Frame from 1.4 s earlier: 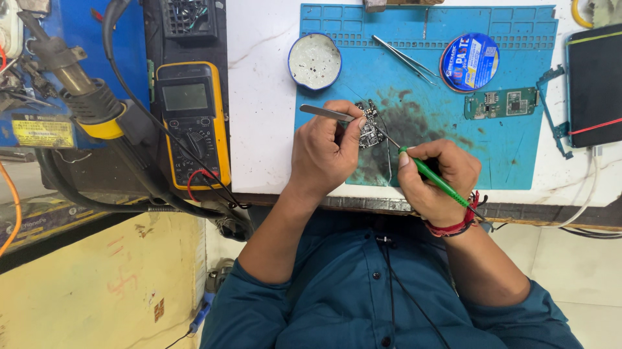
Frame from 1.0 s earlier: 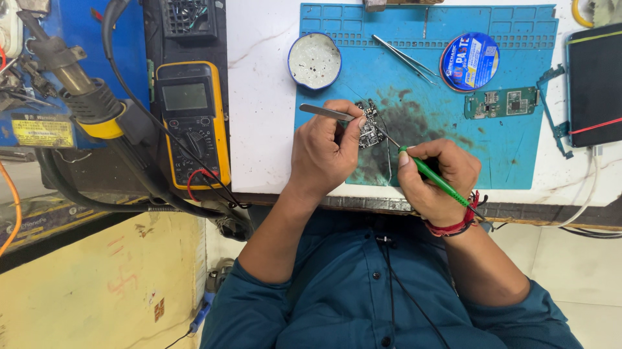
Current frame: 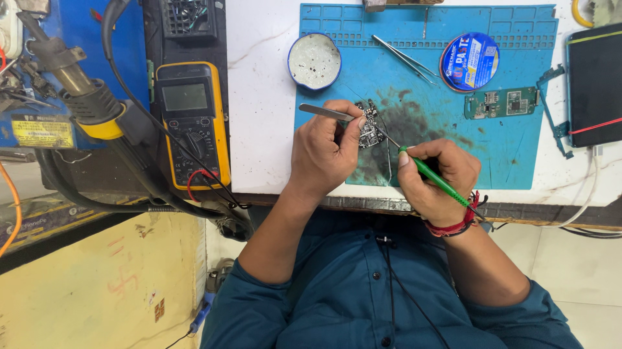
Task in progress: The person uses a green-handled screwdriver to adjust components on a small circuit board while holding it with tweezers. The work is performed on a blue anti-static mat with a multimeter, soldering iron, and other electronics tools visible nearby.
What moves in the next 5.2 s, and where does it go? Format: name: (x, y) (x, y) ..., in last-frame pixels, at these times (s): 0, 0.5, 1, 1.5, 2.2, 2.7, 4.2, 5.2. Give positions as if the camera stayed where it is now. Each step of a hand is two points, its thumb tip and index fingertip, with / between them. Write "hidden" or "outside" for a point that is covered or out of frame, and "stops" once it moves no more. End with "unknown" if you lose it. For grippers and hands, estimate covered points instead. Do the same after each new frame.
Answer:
green-handled soldering tool: (424, 169) (424, 168) (423, 168) (423, 168) (425, 172) (422, 172) (424, 171) (432, 154)
right hand: (403, 153)/(413, 154) (404, 153)/(414, 153) (404, 153)/(413, 154) (404, 153)/(413, 154) (405, 155)/(414, 156) (404, 156)/(412, 157) (405, 154)/(413, 155) (412, 143)/(412, 130)

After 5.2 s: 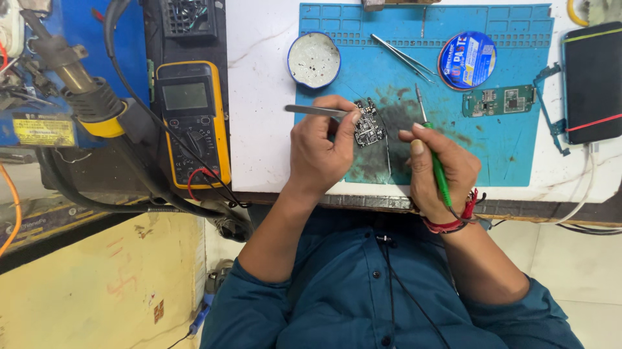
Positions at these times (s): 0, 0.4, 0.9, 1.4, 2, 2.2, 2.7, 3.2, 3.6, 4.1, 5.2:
green-handled soldering tool: (433, 153) (378, 115) (381, 131) (432, 159) (424, 162) (423, 162) (422, 162) (421, 164) (422, 163) (432, 165) (420, 159)
flat steel tweezers: (324, 111) (289, 112) (280, 112) (323, 110) (332, 114) stops
left hand: (354, 113)/(349, 109) (315, 105)/(306, 97) (303, 103)/(297, 97) (356, 112)/(350, 110) stops
right hand: (414, 141)/(414, 129) (367, 132)/(362, 98) (377, 135)/(368, 128) (416, 145)/(422, 136) (403, 147)/(412, 145) (402, 148)/(410, 145) (401, 149)/(410, 146) (399, 150)/(408, 147) (401, 150)/(410, 148) (409, 149)/(419, 148) (400, 145)/(408, 140)

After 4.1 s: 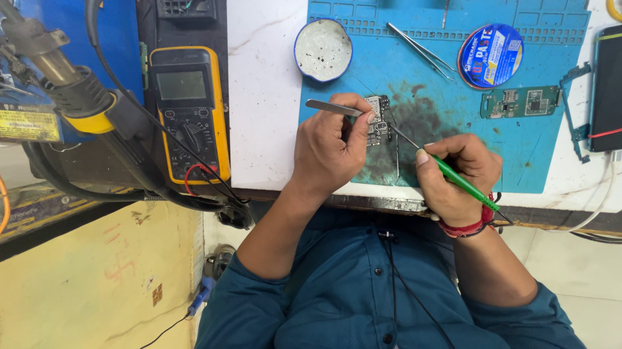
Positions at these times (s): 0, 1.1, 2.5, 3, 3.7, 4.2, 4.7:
green-handled soldering tool: (447, 170) (434, 162) (439, 166) stops
right hand: (422, 150)/(433, 150) (412, 146)/(422, 141) (416, 149)/(426, 146) stops

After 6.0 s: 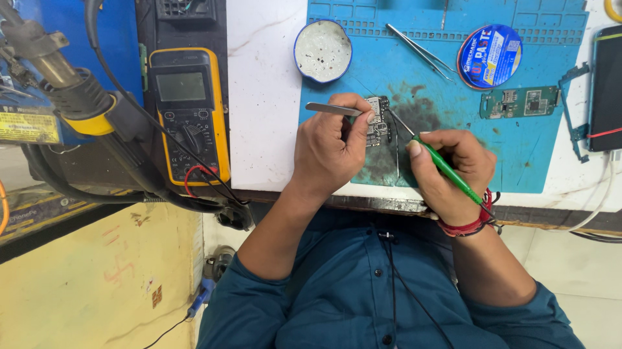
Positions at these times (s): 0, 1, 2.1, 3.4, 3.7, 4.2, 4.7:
green-handled soldering tool: (437, 160) (421, 124) (419, 170) (447, 162) (436, 172) stops
flat steel tweezers: (341, 111) (294, 110) (296, 111) (330, 106) (340, 110) stops
small black circuit board: (376, 121) (379, 130) (379, 134) (371, 129) stops
left hand: (371, 113)/(362, 109) (325, 105)/(317, 96) (319, 108)/(322, 101) (362, 110)/(358, 109) (368, 112)/(363, 113) stops
right hand: (414, 143)/(425, 137) (389, 129)/(400, 107) (402, 155)/(403, 158) (428, 144)/(435, 137) (414, 158)/(424, 153) (411, 158)/(421, 153) (409, 157)/(418, 152)

